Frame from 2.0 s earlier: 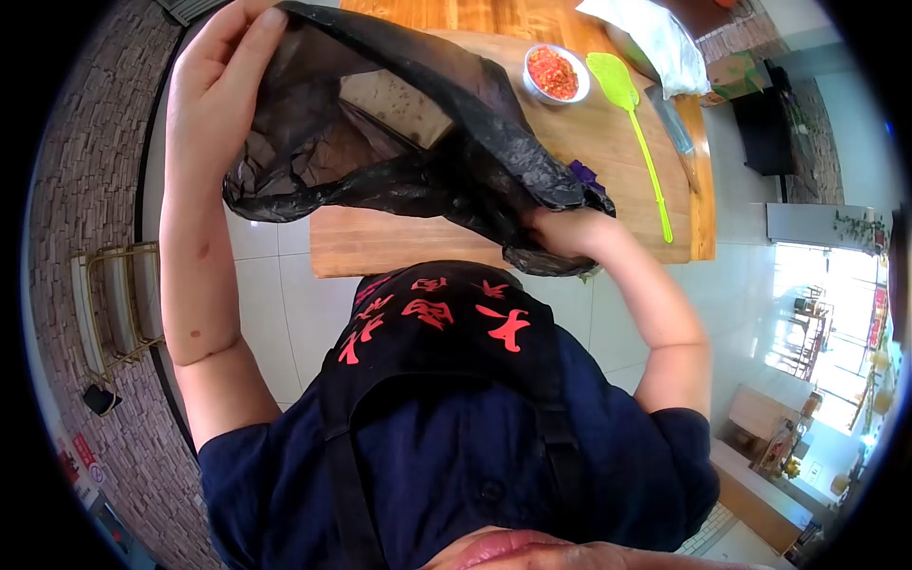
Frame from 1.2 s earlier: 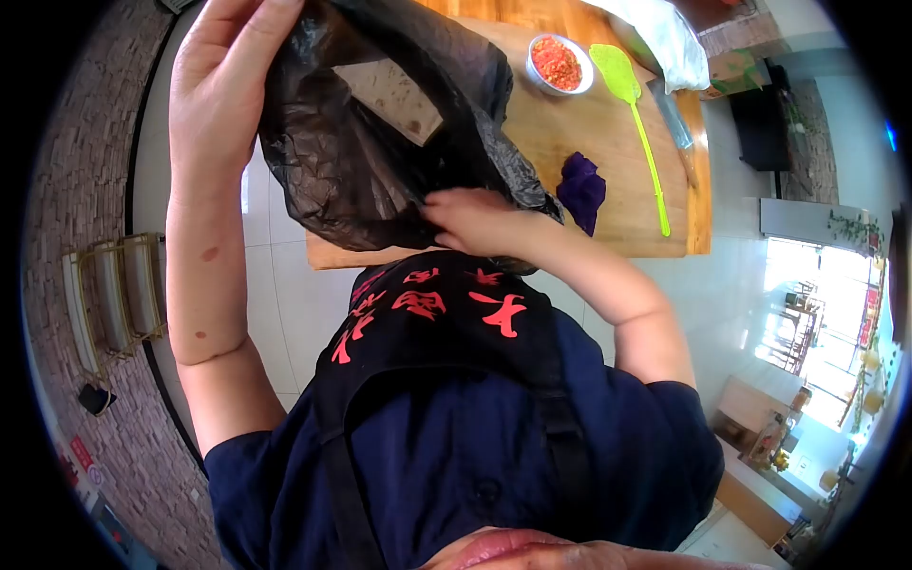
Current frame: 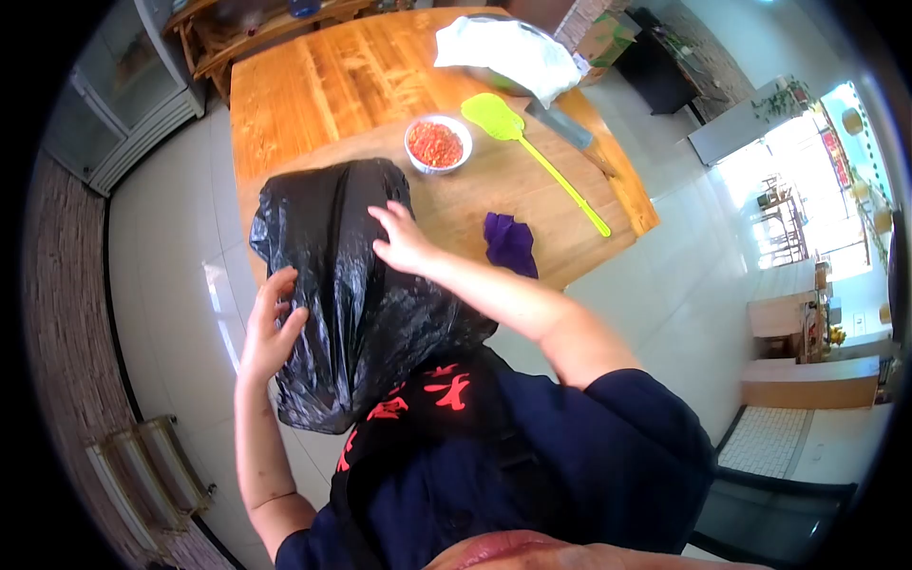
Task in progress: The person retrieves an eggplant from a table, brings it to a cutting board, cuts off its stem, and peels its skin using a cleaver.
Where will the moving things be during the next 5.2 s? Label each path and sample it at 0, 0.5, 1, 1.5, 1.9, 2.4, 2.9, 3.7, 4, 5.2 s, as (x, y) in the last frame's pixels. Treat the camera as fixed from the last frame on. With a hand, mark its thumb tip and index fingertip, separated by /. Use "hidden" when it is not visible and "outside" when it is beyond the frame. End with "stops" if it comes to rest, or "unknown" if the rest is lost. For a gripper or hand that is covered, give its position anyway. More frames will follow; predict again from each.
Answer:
black plastic bag: (349, 285) (319, 262) (343, 257) (335, 263) stops
lime green fly swatter: (530, 148) (530, 148) (530, 148) (527, 146) (538, 165) (557, 184) (566, 162) (584, 172) (575, 177) (609, 230)
purple cloth: (510, 244) (510, 244) (510, 244) (516, 240) (499, 249) (500, 250) (500, 253) (499, 247) (502, 248) (518, 263)
left hand: (306, 315)/(295, 277) (310, 271)/(303, 238) (354, 246)/(343, 217) (531, 259)/(530, 233) (501, 259)/(505, 244) (500, 259)/(498, 239) (498, 258)/(496, 240) (498, 251)/(495, 235) (502, 254)/(496, 238) (524, 274)/(523, 248)
right hand: (378, 242)/(374, 208) (338, 259)/(341, 229) (569, 212)/(575, 192) (590, 221)/(588, 207) (585, 246)/(589, 233) (585, 280)/(588, 275) (579, 273)/(580, 274) (587, 284)/(585, 283) (578, 292)/(579, 288) (596, 338)/(595, 334)

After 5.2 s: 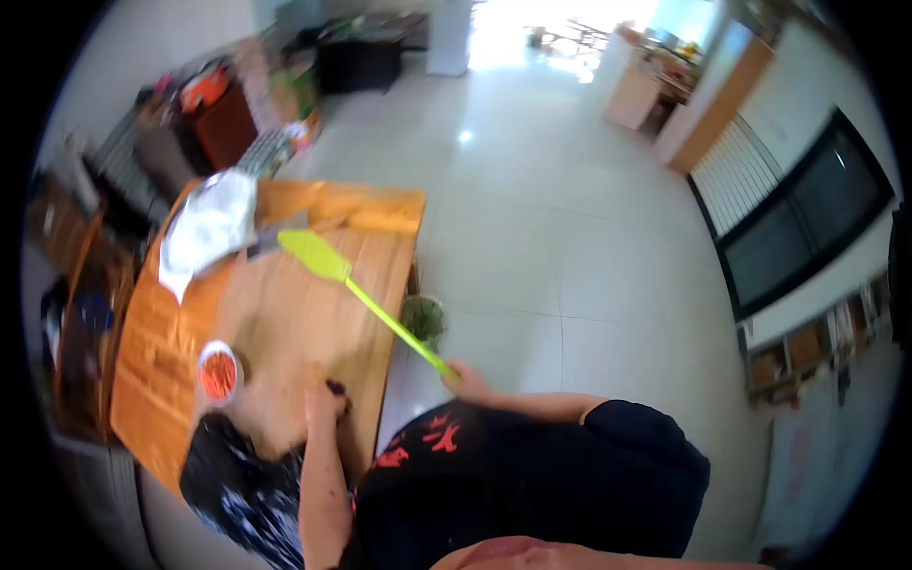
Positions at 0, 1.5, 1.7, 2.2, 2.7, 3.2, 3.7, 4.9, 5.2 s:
lime green fly swatter: (356, 291) (394, 260) (394, 258) (390, 250) (329, 288) (260, 283) (257, 277) (257, 277) hidden
purple cloth: (336, 389) (337, 385) (337, 387) (337, 385) (336, 383) (337, 386) (326, 329) (303, 242) hidden
left hand: (340, 398)/(323, 380) (346, 395)/(323, 387) (345, 395)/(323, 387) (342, 396)/(326, 388) (342, 396)/(324, 387) (344, 396)/(328, 388) (337, 337)/(322, 330) (322, 245)/(296, 239) unknown
right hand: (442, 376)/(444, 368) (461, 345)/(463, 346) (460, 346)/(462, 346) (466, 337)/(467, 339) (433, 303)/(428, 295) (336, 274)/(327, 260) (425, 287)/(416, 281) (482, 157)/(478, 160) unknown

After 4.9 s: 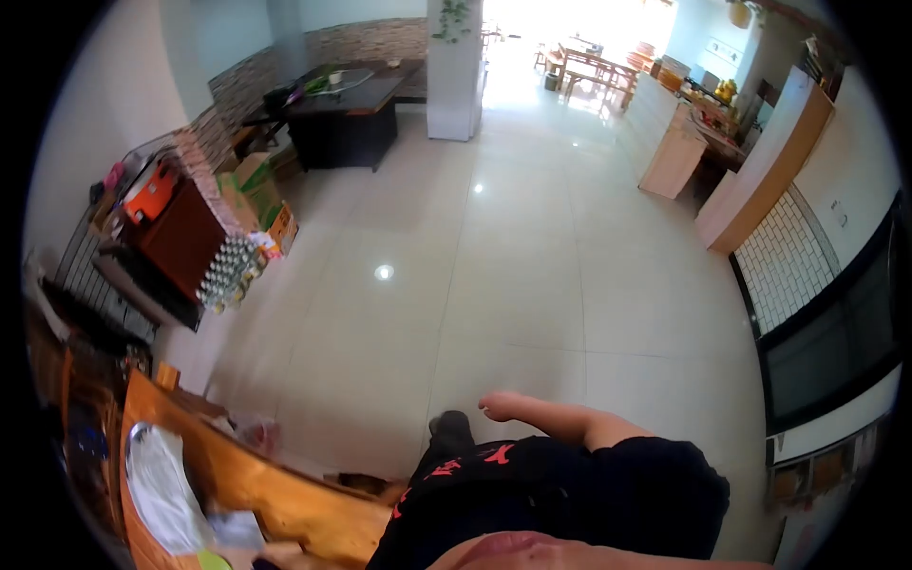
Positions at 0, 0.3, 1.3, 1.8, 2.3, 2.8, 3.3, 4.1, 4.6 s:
purple eggplant: hidden (298, 92) (298, 92) (298, 92) (298, 92) (299, 89) (294, 83) (313, 85) (344, 88)

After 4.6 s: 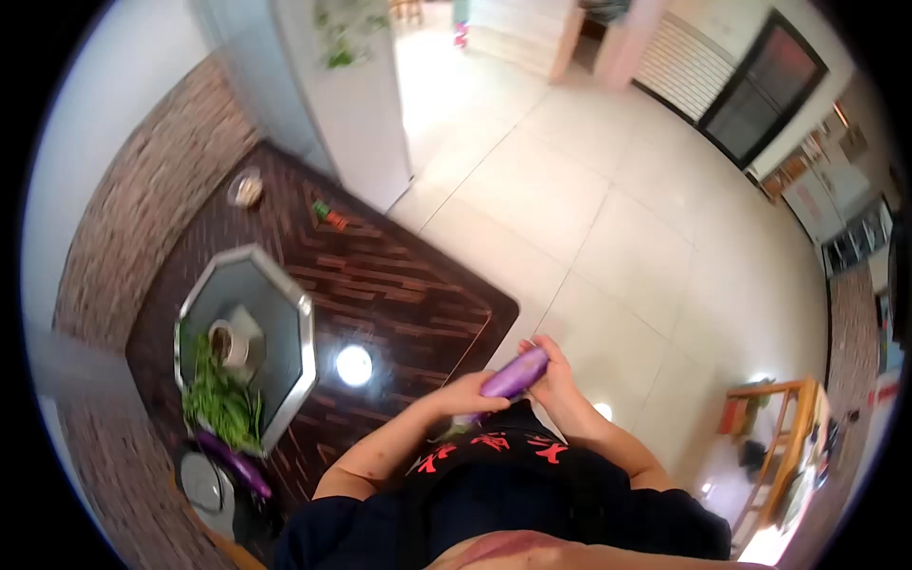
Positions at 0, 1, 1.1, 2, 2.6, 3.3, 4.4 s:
purple eggplant: (510, 378) (728, 265) (741, 261) (811, 263) (839, 342) (830, 417) (826, 437)
left hand: (506, 405)/(504, 388) (728, 262)/(727, 254) (738, 255)/(739, 248) (808, 256)/(808, 254) (844, 335)/(840, 340) (847, 387)/(848, 392) (841, 445)/(841, 449)
right hand: (541, 338)/(531, 340) (752, 246)/(747, 247) (760, 246)/(756, 246) (814, 262)/(814, 267) (841, 331)/(843, 343) (838, 404)/(835, 414) (833, 432)/(831, 437)

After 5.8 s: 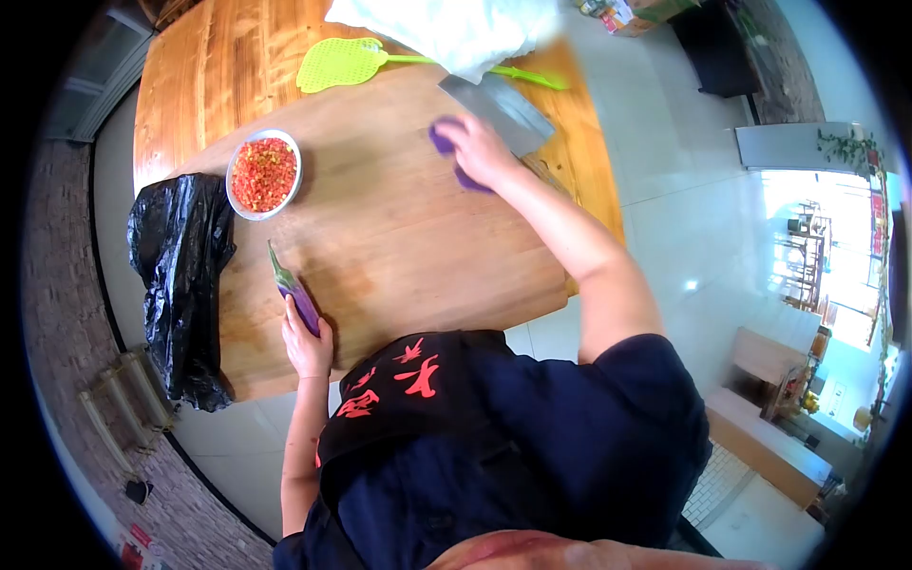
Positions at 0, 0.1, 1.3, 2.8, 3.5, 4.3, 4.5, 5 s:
purple cloth: (456, 150) (446, 113) (441, 126) stops
purple eggplant: (298, 299) (299, 301) (330, 306) (279, 343) (356, 331) (269, 336) (277, 308) (272, 302)
steel cleaver: (504, 113) (504, 113) (412, 273) (410, 311) (398, 301) (398, 301) (395, 298) (402, 304)
left hand: (319, 321)/(287, 296) (319, 321)/(286, 296) (340, 319)/(337, 284) (269, 331)/(285, 322) (354, 353)/(343, 314) (245, 324)/(265, 310) (256, 296)/(271, 283) (243, 296)/(262, 285)
right hand: (454, 154)/(444, 126) (453, 122)/(454, 89) (450, 347)/(456, 337) (460, 355)/(436, 339) (353, 309)/(360, 280) (347, 285)/(335, 262) (438, 317)/(431, 290) (450, 352)/(436, 329)

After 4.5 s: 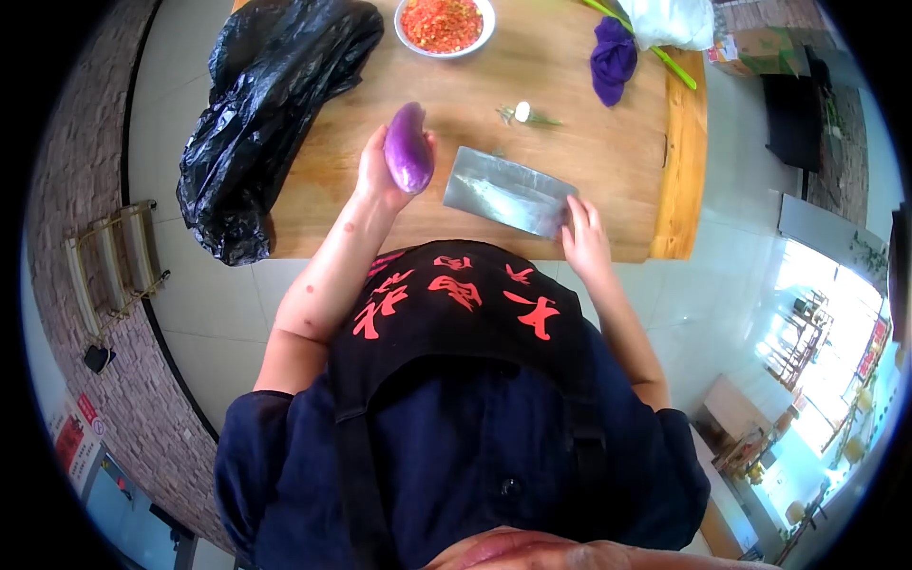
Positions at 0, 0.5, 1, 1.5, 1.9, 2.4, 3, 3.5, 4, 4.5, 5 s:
purple eggplant: (408, 148) (401, 141) (438, 158) (502, 130) (502, 131) (490, 130) (499, 127) (500, 131) (504, 142) (508, 141) (520, 144)
steel cleaver: (510, 194) (511, 203) (603, 195) (403, 245) (407, 243) (411, 240) (406, 240) (407, 238) (390, 245) (399, 234) (408, 221)
left hand: (386, 128)/(416, 120) (375, 120)/(393, 122) (417, 119)/(454, 132) (478, 89)/(520, 102) (480, 90)/(522, 112) (470, 95)/(514, 126) (475, 94)/(518, 130) (476, 101)/(515, 132) (480, 118)/(514, 148) (482, 129)/(514, 158) (498, 145)/(525, 173)
right hand: (564, 221)/(569, 193) (557, 260)/(554, 233) (550, 279)/(544, 278) (536, 257)/(537, 242) (541, 251)/(543, 234) (530, 253)/(533, 238) (532, 252)/(536, 239) (533, 251)/(537, 237) (527, 249)/(527, 238) (528, 249)/(532, 235) (532, 249)/(539, 231)

